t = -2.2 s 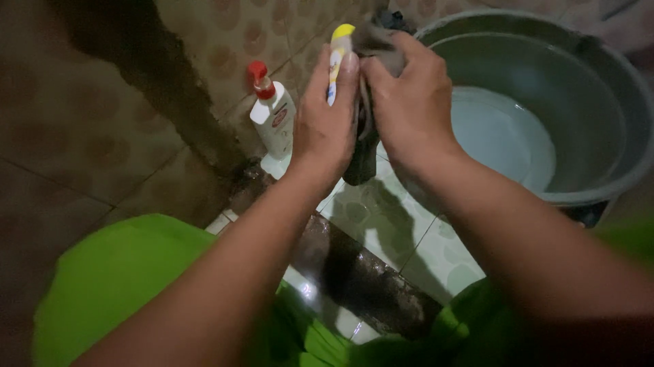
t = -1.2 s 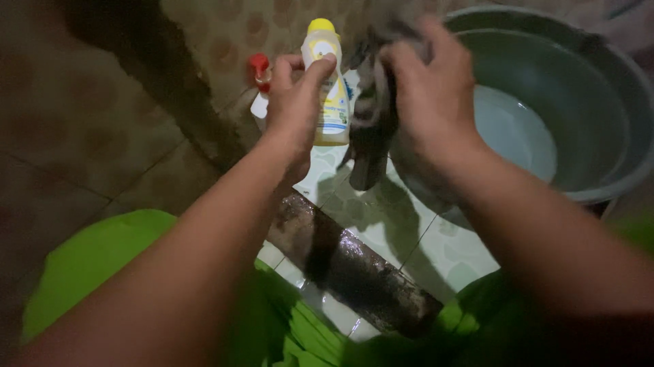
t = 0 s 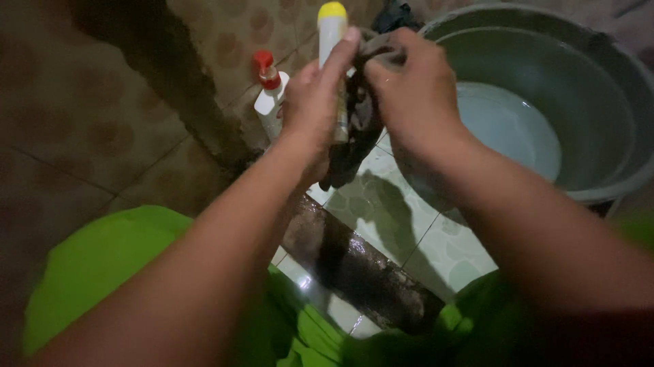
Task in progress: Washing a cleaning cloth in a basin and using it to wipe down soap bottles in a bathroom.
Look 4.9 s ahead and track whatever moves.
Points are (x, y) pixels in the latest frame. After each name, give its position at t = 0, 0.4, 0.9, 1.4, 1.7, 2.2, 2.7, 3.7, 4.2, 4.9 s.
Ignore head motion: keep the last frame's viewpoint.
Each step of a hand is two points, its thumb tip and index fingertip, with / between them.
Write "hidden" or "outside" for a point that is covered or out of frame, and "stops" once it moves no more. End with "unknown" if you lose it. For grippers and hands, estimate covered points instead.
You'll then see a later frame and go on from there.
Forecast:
small yellow-capped bottle: (337, 76) (343, 74) (323, 68) (360, 92) (367, 118) (349, 60) (361, 50) (377, 79) (382, 104) (378, 82)
grey cleaning cloth: (362, 97) (368, 100) (366, 115) (382, 66) (369, 59) (381, 98) (391, 73) (420, 58) (405, 40) (399, 20)
left hand: (348, 34)/(357, 61) (326, 22)/(345, 43) (306, 36)/(324, 50) (358, 62)/(349, 54) (346, 71)/(361, 64) (379, 56)/(383, 66) (380, 45)/(388, 54) (386, 48)/(383, 62) (362, 51)/(379, 56) (347, 3)/(381, 19)
right hand: (371, 64)/(381, 55) (359, 58)/(345, 52) (379, 84)/(366, 90) (380, 30)/(371, 42) (380, 76)/(369, 55) (394, 108)/(392, 83) (392, 88)/(409, 35) (425, 61)/(418, 42) (405, 73)/(429, 16) (411, 51)/outside

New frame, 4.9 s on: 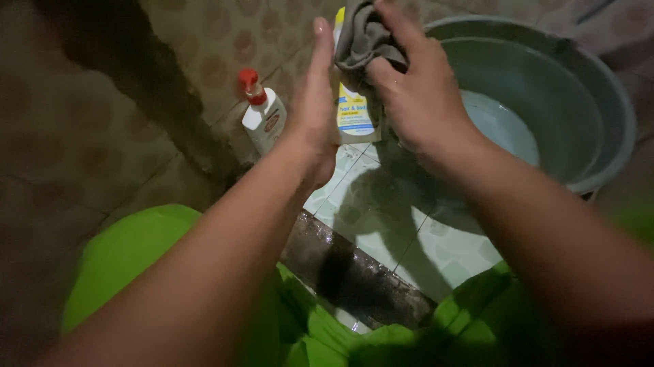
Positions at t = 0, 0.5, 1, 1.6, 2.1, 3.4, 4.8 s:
small yellow-capped bottle: (354, 97) (340, 94) (348, 98) (350, 113) (338, 92) (338, 128) (308, 139)
grey cleaning cloth: (366, 43) (350, 86) (374, 35) (349, 58) (363, 44) (325, 69) (334, 186)
left hand: (319, 31)/(353, 42) (300, 40)/(337, 60) (324, 47)/(360, 71) (296, 28)/(325, 40) (301, 27)/(330, 28) (278, 48)/(329, 53) (313, 139)/(304, 127)
right hand: (379, 68)/(378, 5) (368, 108)/(354, 83) (390, 44)/(380, 6) (361, 67)/(341, 39) (379, 65)/(372, 32) (335, 97)/(325, 48) (328, 150)/(333, 146)

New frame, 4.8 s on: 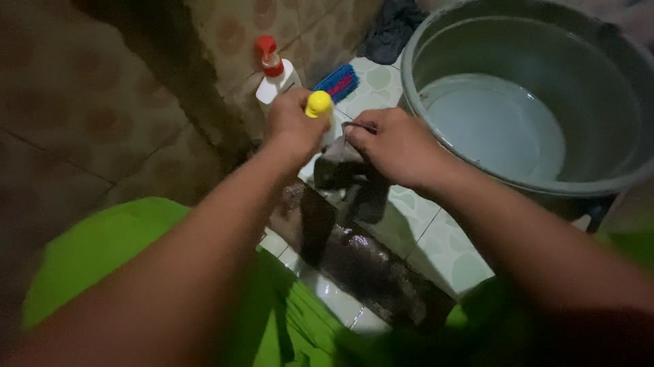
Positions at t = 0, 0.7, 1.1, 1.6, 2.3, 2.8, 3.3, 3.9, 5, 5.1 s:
small yellow-capped bottle: (321, 117) (285, 127) (293, 124) (279, 121) (294, 131) (294, 129) (305, 124) stops
grey cleaning cloth: (349, 171) (361, 148) (357, 152) (363, 157) (371, 158) (371, 154) (370, 158) (360, 158) (368, 153) (369, 154)
left hand: (328, 117)/(317, 103) (279, 127)/(274, 117) (292, 122)/(271, 105) (278, 124)/(261, 98) (287, 115)/(268, 116) (281, 118)/(266, 121) (294, 109)/(276, 109) (279, 122)/(270, 121) (217, 41)/(224, 46) (207, 55)/(220, 58)
right hand: (346, 131)/(350, 127) (383, 114)/(366, 126) (381, 119)/(364, 134) (388, 125)/(370, 139) (393, 130)/(376, 141) (394, 128)/(374, 138) (394, 128)/(373, 137) (387, 128)/(365, 137) (395, 130)/(367, 131) (397, 129)/(369, 131)

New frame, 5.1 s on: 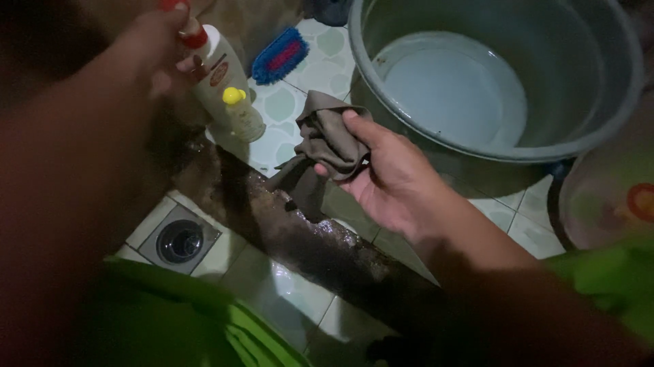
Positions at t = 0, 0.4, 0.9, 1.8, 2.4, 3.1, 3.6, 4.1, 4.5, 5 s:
grey cleaning cloth: (325, 143) (331, 143) (336, 138) (353, 129) (357, 129) (361, 130) (355, 132) (345, 105) (331, 123) (366, 91)
white soap bottle with red pump: (219, 71) (228, 71) (254, 72) (307, 89) (301, 94) (314, 125) (308, 123) (310, 111) (298, 118) (304, 93)
left hand: (89, 38)/(116, 40) (181, 96)/(198, 56) (240, 17)/(244, 14) (301, 65)/(293, 41) (309, 84)/(288, 58) (324, 114)/(307, 93) (322, 136)/(311, 126) (311, 75)/(314, 88) (296, 72)/(307, 83) (311, 56)/(285, 46)
right hand: (353, 111)/(323, 116) (360, 111)/(329, 115) (369, 108)/(339, 112) (390, 102)/(368, 103) (390, 104)/(365, 102) (397, 107)/(371, 102) (383, 99)/(363, 104) (358, 42)/(351, 33) (335, 74)/(326, 30) (404, 25)/(383, 33)

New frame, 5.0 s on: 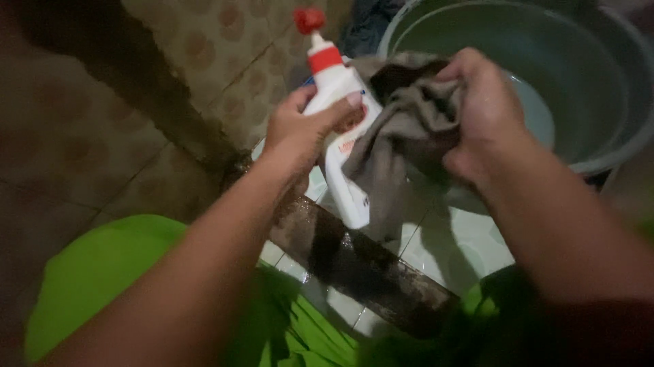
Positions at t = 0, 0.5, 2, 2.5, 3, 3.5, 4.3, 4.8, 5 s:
grey cleaning cloth: (401, 127) (410, 92) (401, 110) (415, 75) (388, 83) (376, 120) (374, 99) (394, 133) (396, 141)
white soap bottle with red pump: (344, 127) (347, 105) (352, 109) (366, 123) (350, 126) (338, 98) (351, 106) stops
left hand: (354, 99)/(331, 89) (346, 85)/(327, 62) (358, 84)/(352, 54) (382, 115)/(370, 51) (362, 104)/(355, 67) (330, 56)/(321, 46) (356, 55)/(351, 61) (335, 63)/(330, 64) (346, 72)/(336, 76)
right hand: (436, 76)/(417, 80) (452, 38)/(447, 32) (376, 30)/(386, 27) (388, 27)/(385, 39) (383, 66)/(380, 38) (383, 131)/(383, 127) (384, 121)/(386, 69) (404, 138)/(398, 120) (391, 126)/(403, 118)

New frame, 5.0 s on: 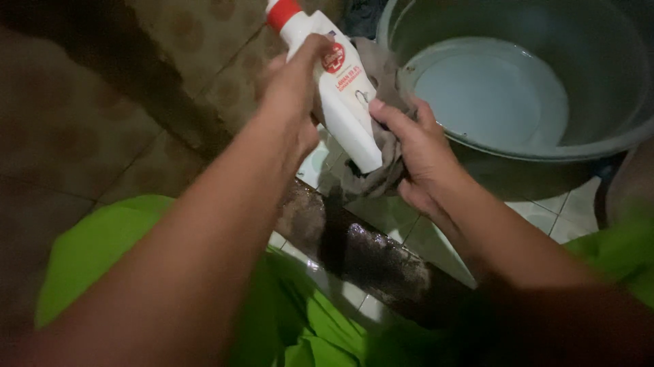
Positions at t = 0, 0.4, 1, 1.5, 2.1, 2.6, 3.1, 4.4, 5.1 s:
grey cleaning cloth: (388, 117) (404, 121) (410, 107) (402, 107) (375, 105) (393, 111) (376, 136) (356, 94) (403, 142)
white soap bottle with red pump: (339, 84) (349, 99) (341, 90) (351, 106) (349, 109) (359, 98) (343, 89) (337, 109) (349, 131)
left hand: (331, 44)/(323, 50) (361, 87)/(325, 77) (318, 71)/(315, 50) (314, 64)/(309, 74) (358, 66)/(351, 68) (368, 91)/(336, 49) (338, 62)/(355, 55) (320, 64)/(367, 66) (313, 91)/(362, 98)
right hand: (381, 101)/(396, 93) (403, 112)/(390, 116) (413, 62)/(404, 65) (400, 69)/(384, 72) (380, 55)/(365, 63) (393, 19)/(368, 33) (377, 84)/(362, 99) (391, 37)/(371, 55) (419, 104)/(422, 104)

